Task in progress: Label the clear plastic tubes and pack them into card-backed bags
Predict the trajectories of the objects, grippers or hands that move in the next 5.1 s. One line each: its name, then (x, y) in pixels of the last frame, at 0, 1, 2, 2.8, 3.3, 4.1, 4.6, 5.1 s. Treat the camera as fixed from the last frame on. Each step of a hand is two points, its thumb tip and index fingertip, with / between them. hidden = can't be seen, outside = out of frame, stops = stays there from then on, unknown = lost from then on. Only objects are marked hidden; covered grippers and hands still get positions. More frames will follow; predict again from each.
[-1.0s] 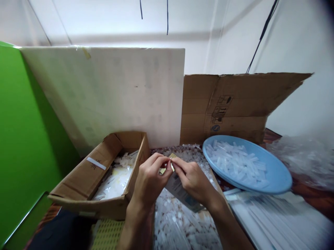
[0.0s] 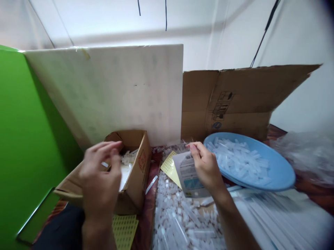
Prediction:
clear bag with printed backing card: (191, 174) (176, 153) (172, 136) (179, 136) (169, 146) (189, 150) (184, 150) (183, 150)
left hand: (119, 152)/(121, 144) (167, 152)/(165, 146) (162, 151)/(162, 152) (176, 152)/(164, 143) (170, 157)/(175, 154) (196, 179)/(200, 161) (180, 170)/(192, 158) (187, 180)/(186, 163)
right hand: (192, 145)/(186, 148) (187, 149)/(188, 151) (190, 150)/(189, 152) (193, 153)/(197, 163) (193, 151)/(196, 160) (199, 150)/(203, 162) (190, 151)/(194, 166) (195, 145)/(191, 148)

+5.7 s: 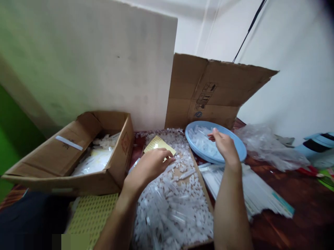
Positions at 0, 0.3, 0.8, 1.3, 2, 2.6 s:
clear plastic tube: hidden hidden hidden hidden (185, 143) (176, 139)
left hand: (175, 160)/(174, 162) (179, 190)/(181, 180) (175, 177)/(176, 177) (183, 184)/(188, 184) (178, 151)/(179, 153) (167, 138)/(168, 139)
right hand: (213, 130)/(207, 138) (204, 151)/(207, 152) (202, 151)/(202, 156) (197, 146)/(199, 153) (192, 135)/(189, 140) (185, 134)/(178, 137)

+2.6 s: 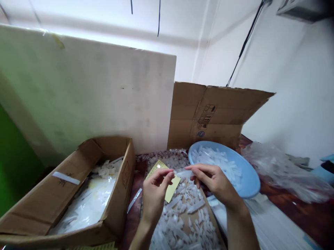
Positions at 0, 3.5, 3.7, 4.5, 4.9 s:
clear plastic tube: (183, 173) hidden hidden hidden (177, 181)

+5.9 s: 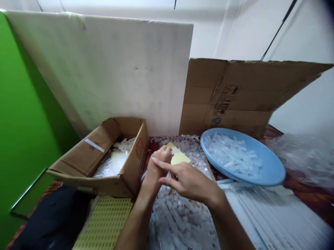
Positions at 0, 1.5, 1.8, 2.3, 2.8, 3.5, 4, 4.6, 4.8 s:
clear plastic tube: hidden (182, 149) (184, 152) (188, 151) (186, 149) (205, 138) (205, 147) (204, 153) (200, 155)
small yellow sticker sheet: (178, 157) (178, 157) (178, 157) (178, 157) (178, 157) (177, 160) (190, 149) (184, 158) (182, 158)
left hand: (171, 155)/(171, 156) (182, 156)/(177, 149) (186, 159)/(181, 152) (189, 157)/(181, 160) (183, 157)/(181, 162) (173, 164)/(170, 153) (179, 153)/(186, 144) (180, 149)/(183, 144) (178, 147)/(179, 146)
right hand: (161, 184)/(153, 162) (188, 149)/(187, 147) (191, 146)/(192, 145) (185, 151)/(191, 152) (184, 148)/(187, 144) (203, 135)/(201, 138) (194, 144)/(194, 149) (186, 151)/(180, 147) (183, 151)/(177, 145)

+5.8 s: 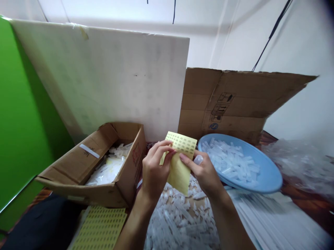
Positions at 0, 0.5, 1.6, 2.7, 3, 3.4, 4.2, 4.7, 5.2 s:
clear plastic tube: (198, 160) (198, 160) (197, 159) (187, 162) (195, 162) (212, 159) outside outside (333, 152)
small yellow sticker sheet: (180, 161) (181, 166) (181, 164) (180, 155) (177, 168) (167, 177) (165, 189) stops
left hand: (173, 151)/(175, 152) (172, 150)/(174, 151) (170, 151)/(173, 153) (185, 159)/(185, 163) (180, 161)/(174, 142) (171, 167)/(170, 160) outside/(330, 234) unknown
right hand: (180, 154)/(174, 151) (179, 154)/(174, 151) (180, 153)/(176, 154) (182, 160)/(175, 157) (180, 157)/(173, 157) (209, 151)/(198, 147) outside outside (322, 149)/(312, 131)

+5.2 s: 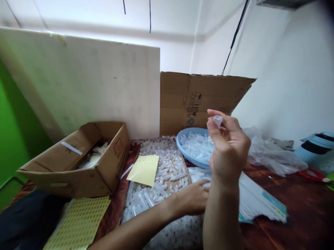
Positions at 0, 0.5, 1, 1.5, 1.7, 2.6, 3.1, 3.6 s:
clear plastic tube: (217, 122) (179, 124) (159, 139) (148, 139) (149, 142) (134, 145) (134, 148) hidden
clear bag with teal and white card: hidden (137, 148) (137, 160) (135, 156) (136, 154) (129, 139) (132, 143) (132, 157)
clear plastic tube: (178, 176) (178, 176) (178, 176) (178, 176) (178, 176) (178, 176) (171, 176) (151, 139)
right hand: (211, 120)/(211, 112) (184, 124)/(186, 119) (166, 131)/(166, 129) (157, 148)/(152, 128) (158, 138)/(158, 130) (160, 145)/(159, 143) (179, 175)/(176, 174) (162, 137)/(161, 128)

